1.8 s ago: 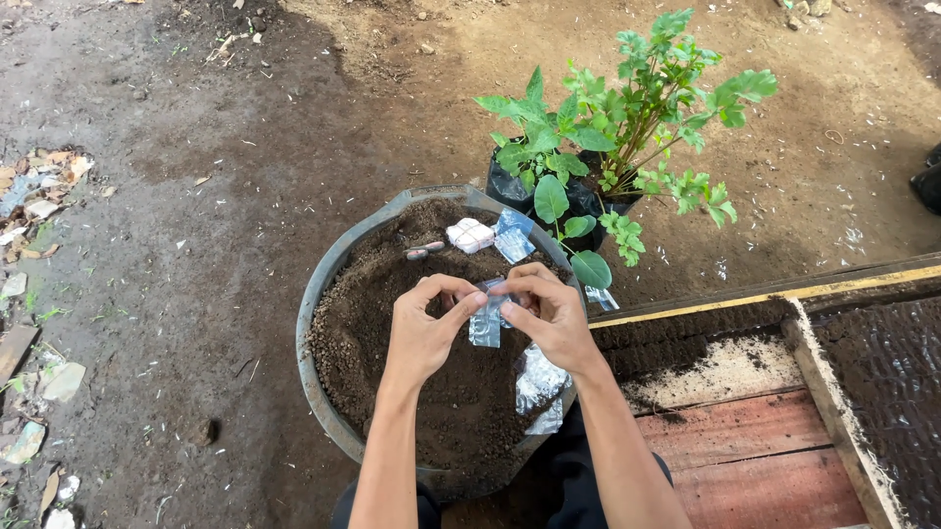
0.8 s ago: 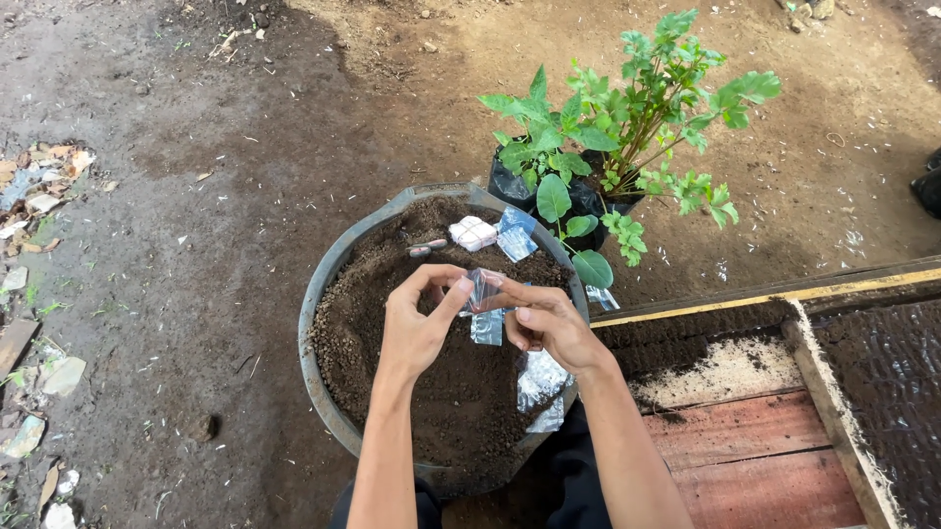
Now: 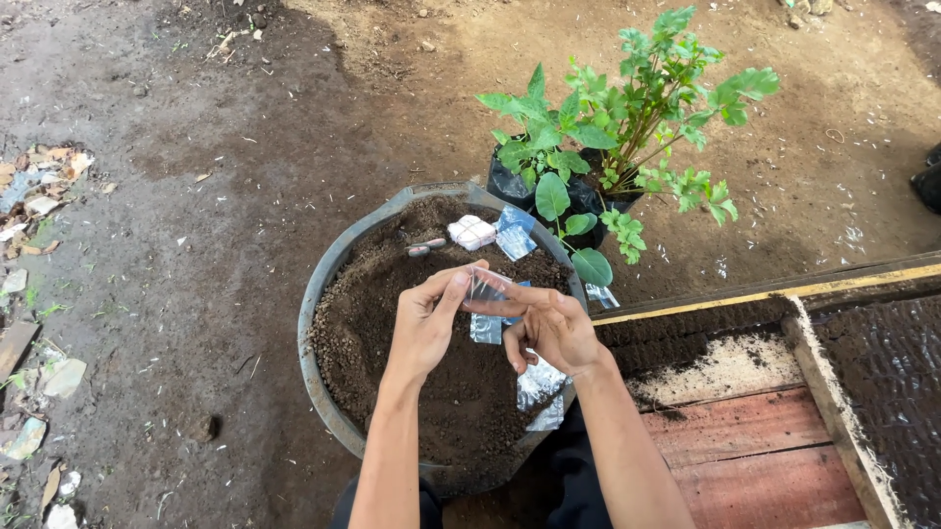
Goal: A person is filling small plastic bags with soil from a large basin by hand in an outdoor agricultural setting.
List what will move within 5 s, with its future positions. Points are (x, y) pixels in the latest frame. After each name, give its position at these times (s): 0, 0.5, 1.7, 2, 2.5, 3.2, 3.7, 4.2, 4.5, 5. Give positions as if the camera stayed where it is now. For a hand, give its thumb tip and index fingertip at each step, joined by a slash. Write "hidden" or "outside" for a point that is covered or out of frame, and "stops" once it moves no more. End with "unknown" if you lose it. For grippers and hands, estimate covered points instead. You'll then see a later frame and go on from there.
small clear plastic bag: (491, 291) (487, 291) (490, 292) (483, 296) (466, 321) (298, 316) (304, 310) (398, 334) (421, 380) (432, 381)
left hand: (472, 274)/(490, 266) (465, 274)/(483, 263) (465, 274)/(476, 264) (458, 288)/(465, 266) (458, 324)/(457, 303) (336, 293)/(318, 288) (343, 284)/(325, 281) (423, 326)/(414, 317) (443, 378)/(434, 366) (452, 384)/(444, 379)
right hand: (551, 291)/(491, 278) (542, 293)/(486, 279) (546, 299)/(483, 276) (536, 301)/(477, 284) (502, 309)/(454, 314) (456, 281)/(454, 271) (405, 309)/(422, 278) (404, 324)/(406, 330) (422, 265)/(437, 310) (424, 278)/(440, 330)

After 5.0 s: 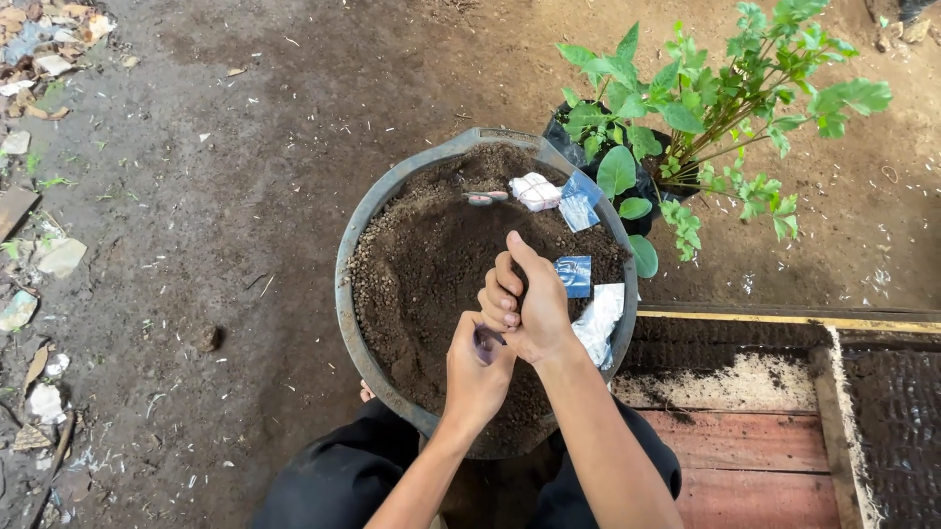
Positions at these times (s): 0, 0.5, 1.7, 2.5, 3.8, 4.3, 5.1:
left hand: (508, 350)/(499, 343) (510, 350)/(502, 341) (527, 340)/(509, 342) (531, 341)/(512, 342) (532, 343)/(512, 342) (531, 350)/(514, 339) (448, 318)/(498, 322)
right hand: (511, 231)/(519, 291) (519, 228)/(519, 295) (529, 234)/(530, 302) (544, 231)/(529, 301) (552, 233)/(526, 311) (529, 241)/(533, 301) (557, 245)/(527, 322)

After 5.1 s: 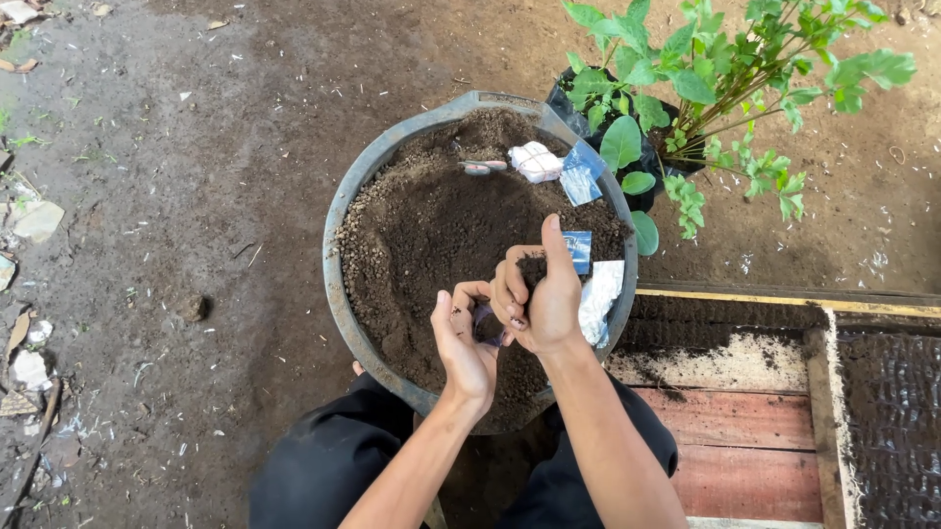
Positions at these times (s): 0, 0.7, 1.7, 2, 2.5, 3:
small clear plastic bag: (488, 325) (489, 323) (468, 310) (424, 289) (441, 315) (445, 317)
left hand: (441, 293)/(494, 298) (435, 292)/(488, 291) (402, 290)/(462, 276) (347, 287)/(412, 259) (369, 302)/(424, 283) (372, 295)/(435, 286)
right hand: (559, 217)/(525, 299) (568, 220)/(537, 297) (533, 224)/(477, 238) (431, 310)/(430, 268) (498, 200)/(482, 262) (468, 259)/(444, 285)

